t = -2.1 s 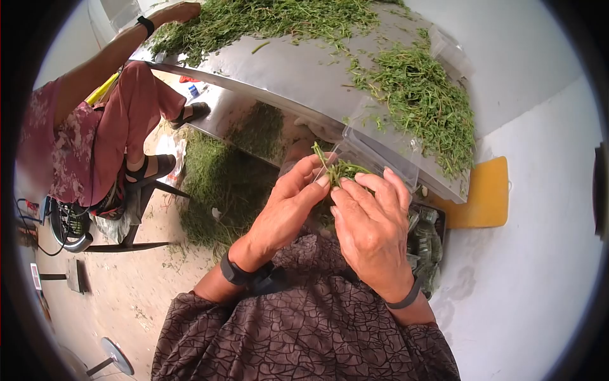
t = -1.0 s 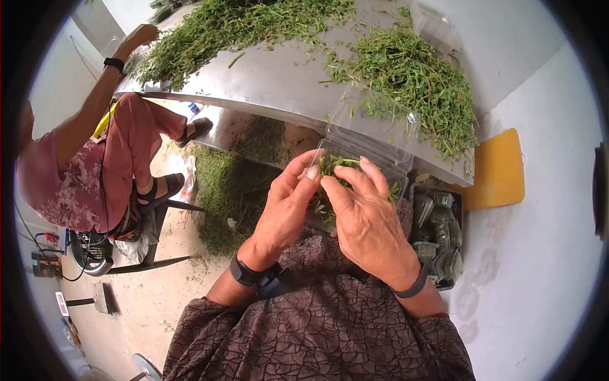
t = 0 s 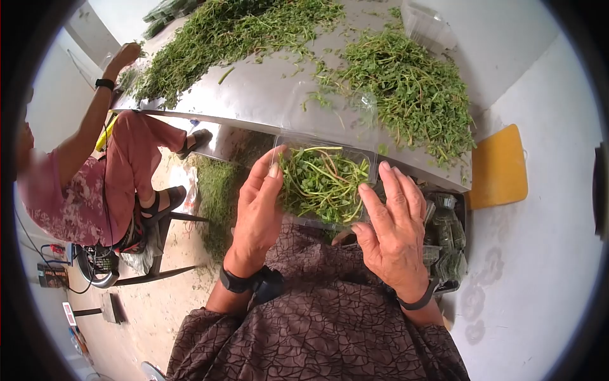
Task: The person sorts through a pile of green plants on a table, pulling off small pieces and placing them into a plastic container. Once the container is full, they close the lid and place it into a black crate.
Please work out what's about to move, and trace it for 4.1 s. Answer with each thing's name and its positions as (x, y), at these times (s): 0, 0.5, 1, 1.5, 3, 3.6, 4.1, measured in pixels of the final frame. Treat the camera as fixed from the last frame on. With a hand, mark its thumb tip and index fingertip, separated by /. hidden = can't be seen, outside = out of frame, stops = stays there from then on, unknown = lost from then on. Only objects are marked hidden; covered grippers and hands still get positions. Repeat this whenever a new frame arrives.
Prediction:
clear plastic clamshell container: (325, 181) (320, 169) (312, 102) (291, 59) stops
left hand: (278, 168)/(285, 150) (273, 155)/(281, 137) (267, 90)/(271, 87) (302, 66)/(301, 56) (341, 106)/(333, 95) (294, 136)/(309, 110) (245, 91)/(261, 62)
right hand: (360, 223)/(365, 189) (388, 197)/(399, 169) (430, 140)/(434, 131) (435, 138)/(434, 134) (429, 142)/(428, 137) stops

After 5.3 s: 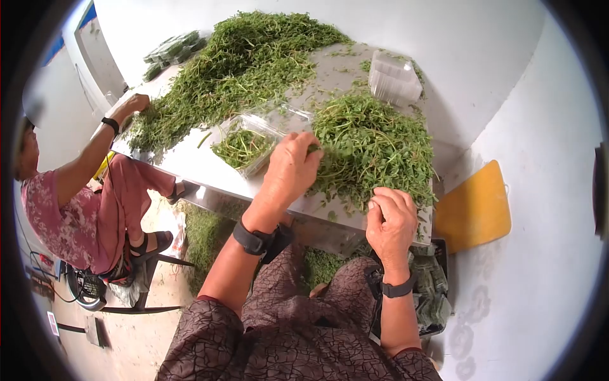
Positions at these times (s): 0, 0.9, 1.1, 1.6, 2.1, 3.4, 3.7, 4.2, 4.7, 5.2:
small bunch of leafy greens: (317, 149) (253, 107) (239, 140) (239, 140) hidden hidden hidden hidden hidden hidden
left hand: (320, 153)/(315, 140) (252, 120)/(244, 114) (225, 138)/(216, 130) (242, 177)/(237, 157) (263, 161)/(270, 146) (256, 167)/(251, 149) (253, 164)/(247, 144) (254, 145)/(252, 137) (254, 135)/(255, 129) (200, 140)/(207, 128)

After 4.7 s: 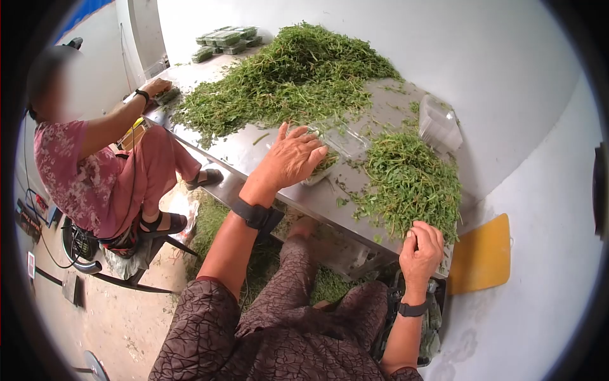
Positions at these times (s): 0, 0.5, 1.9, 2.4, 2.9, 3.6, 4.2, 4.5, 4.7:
small bunch of leafy greens: hidden hidden hidden (421, 172) (417, 175) (400, 120) (307, 150) stops
left hand: (325, 150)/(320, 144) (274, 139)/(277, 129) (275, 146)/(268, 131) stops
right hand: (414, 235)/(415, 231) (414, 235)/(415, 230) (435, 170)/(434, 169) (424, 171)/(430, 171) (415, 179)/(425, 178) (402, 124)/(404, 136) (352, 161)/(354, 161) (356, 193)/(364, 184) (366, 201)/(371, 192)

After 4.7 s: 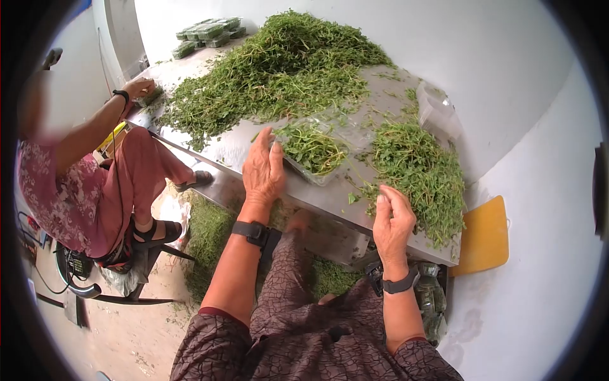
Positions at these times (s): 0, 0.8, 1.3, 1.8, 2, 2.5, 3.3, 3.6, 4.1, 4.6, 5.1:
short green stem piece: hidden hidden hidden hidden hidden hidden hidden hidden hidden (334, 152) (327, 136)
left hand: (275, 143)/(268, 128) (262, 143)/(272, 158) (283, 148)/(272, 166) (281, 149)/(281, 170) (283, 149)/(282, 169) (287, 156)/(284, 139) (336, 177)/(325, 153) (332, 179)/(325, 163) (306, 167)/(305, 163) (334, 158)/(335, 145) (332, 132)/(334, 126)
right hand: (379, 196)/(384, 187) (383, 196)/(380, 193) stops

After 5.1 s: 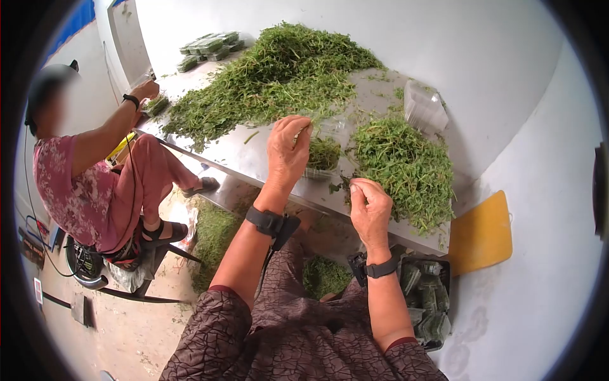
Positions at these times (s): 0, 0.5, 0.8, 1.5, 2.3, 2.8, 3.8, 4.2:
short green stem piece: (304, 131) (346, 208) (339, 253) (378, 240) (348, 159) hidden hidden hidden
long green sprig: hidden hidden hidden hidden hidden (348, 132) (334, 232) (318, 258)
left hand: (308, 128)/(309, 123) (328, 215)/(340, 206) (334, 262)/(336, 259) (321, 253)/(326, 251) (311, 258)/(313, 255) (312, 257)/(313, 254) (253, 216)/(263, 220) (302, 245)/(313, 255)
right hand: (356, 188)/(354, 184) (361, 224)/(363, 205) (341, 255)/(342, 248) (377, 242)/(374, 239) (352, 161)/(354, 161) (352, 129)/(348, 138) (352, 223)/(340, 228) (335, 269)/(327, 271)

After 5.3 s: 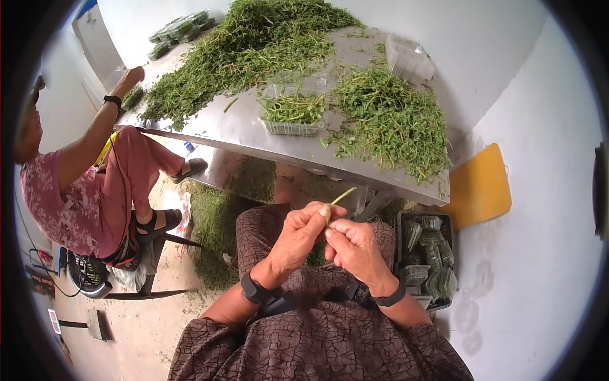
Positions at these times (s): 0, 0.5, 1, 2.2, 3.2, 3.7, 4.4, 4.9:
long green sprig: (338, 200) (322, 209) (322, 241) (300, 210) hidden hidden hidden hidden
left hand: (324, 208)/(341, 215) (316, 209)/(322, 226) (321, 243)/(319, 248) (304, 177)/(317, 183) (258, 103)/(265, 99) (290, 100)/(286, 92) (326, 113)/(313, 111) (265, 112)/(262, 93)
right hand: (329, 230)/(322, 240) (339, 228)/(333, 206) (333, 250)/(328, 237) (309, 220)/(315, 182) (360, 164)/(360, 157) stops

